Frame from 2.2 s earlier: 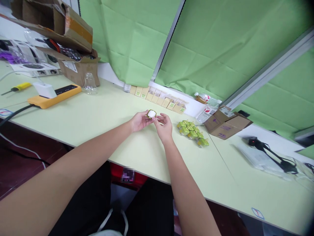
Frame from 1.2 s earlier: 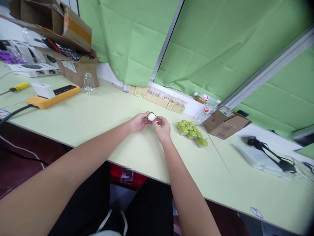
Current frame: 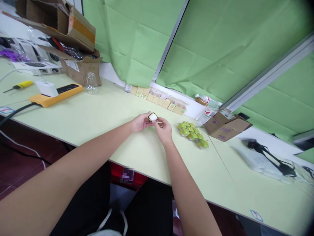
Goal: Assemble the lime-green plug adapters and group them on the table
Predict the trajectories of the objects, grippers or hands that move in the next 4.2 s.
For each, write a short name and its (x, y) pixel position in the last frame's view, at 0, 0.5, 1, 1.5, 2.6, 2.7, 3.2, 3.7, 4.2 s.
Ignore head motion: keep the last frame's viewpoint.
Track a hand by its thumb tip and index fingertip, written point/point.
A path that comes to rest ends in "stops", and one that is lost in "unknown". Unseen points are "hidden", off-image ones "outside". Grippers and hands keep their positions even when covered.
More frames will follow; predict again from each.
left hand: (151, 112)/(155, 116) (154, 116)/(157, 119) (151, 113)/(155, 117) (151, 113)/(154, 116) (154, 116)/(157, 120) stops

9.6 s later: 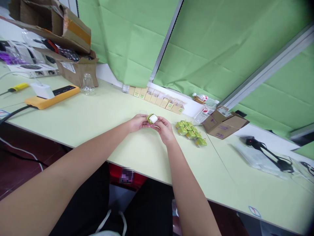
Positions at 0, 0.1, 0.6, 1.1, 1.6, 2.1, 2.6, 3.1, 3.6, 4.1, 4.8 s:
lime-green and white plug adapter: (153, 119) (152, 119) (153, 124) (156, 119) (154, 121) (151, 123) (141, 116) (115, 100) stops
lime-green and white plug adapter: (182, 130) (182, 130) (182, 130) (182, 130) (182, 130) (182, 130) (182, 130) (172, 129) (162, 127) (152, 125) (159, 123)
small clear plastic cup: hidden hidden hidden (150, 124) (151, 126) (151, 128) (141, 119) (128, 112) (114, 105) stops
left hand: (152, 119)/(153, 119) (153, 118)/(152, 119) (150, 115)/(150, 115) (151, 129)/(152, 119) (150, 129)/(154, 120) (153, 127)/(154, 122) (143, 118)/(142, 115) (118, 103)/(111, 97) (137, 109)/(140, 102) (151, 130)/(154, 121) (151, 130)/(151, 123)
right hand: (155, 123)/(156, 118) (157, 122)/(156, 118) (152, 124)/(155, 122) (155, 121)/(159, 118) (153, 124)/(156, 118) (153, 124)/(152, 121) (158, 122)/(158, 121) (179, 127)/(185, 121) (178, 128)/(176, 124) (155, 122)/(154, 122) (163, 119)/(163, 121)

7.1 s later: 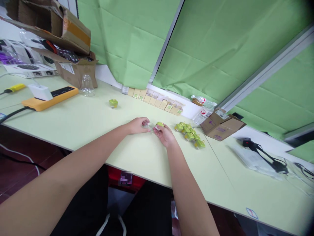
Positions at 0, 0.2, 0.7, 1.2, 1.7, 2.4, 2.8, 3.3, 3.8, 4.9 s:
lime-green and white plug adapter: (159, 126) (159, 126) (159, 126) (159, 126) (159, 125) (159, 125) (158, 125) (158, 125) (156, 125) (152, 126)
small clear plastic cup: (149, 127) (149, 126) (149, 126) (149, 126) (150, 126) (149, 126) (149, 126) (146, 123) (145, 121) hidden
left hand: (151, 131)/(150, 124) (151, 131)/(149, 125) (151, 130)/(150, 125) (151, 131)/(150, 124) (151, 131)/(151, 123) (150, 131)/(151, 123) (151, 131)/(151, 123) (149, 128)/(148, 121) (146, 125)/(148, 114) (152, 122)/(150, 124)
right hand: (156, 126)/(160, 123) (156, 126)/(160, 123) (156, 126)/(160, 124) (156, 126)/(160, 124) (156, 126)/(159, 124) (156, 126)/(159, 124) (156, 126)/(159, 124) (154, 125)/(157, 123) (153, 125)/(156, 124) (149, 130)/(152, 125)

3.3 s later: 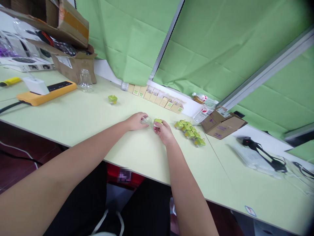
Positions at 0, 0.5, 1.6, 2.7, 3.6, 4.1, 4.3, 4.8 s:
lime-green and white plug adapter: (158, 123) (157, 123) (152, 123) (150, 123) (150, 120) stops
left hand: (149, 126)/(148, 118) (146, 122)/(148, 111) (153, 119)/(150, 121) (151, 119)/(150, 120) stops
right hand: (154, 122)/(157, 121) (153, 122)/(156, 121) (149, 127)/(152, 122) (149, 125)/(148, 125) (150, 122)/(150, 123) (151, 121)/(151, 119) stops

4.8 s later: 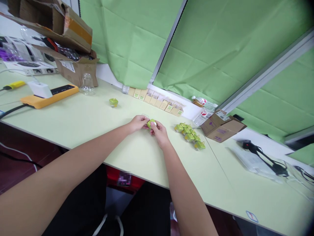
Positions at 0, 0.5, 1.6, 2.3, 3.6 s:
right hand: (152, 122)/(150, 121) (152, 122)/(152, 120) (152, 122)/(152, 120) (154, 122)/(154, 120) (162, 123)/(159, 124)

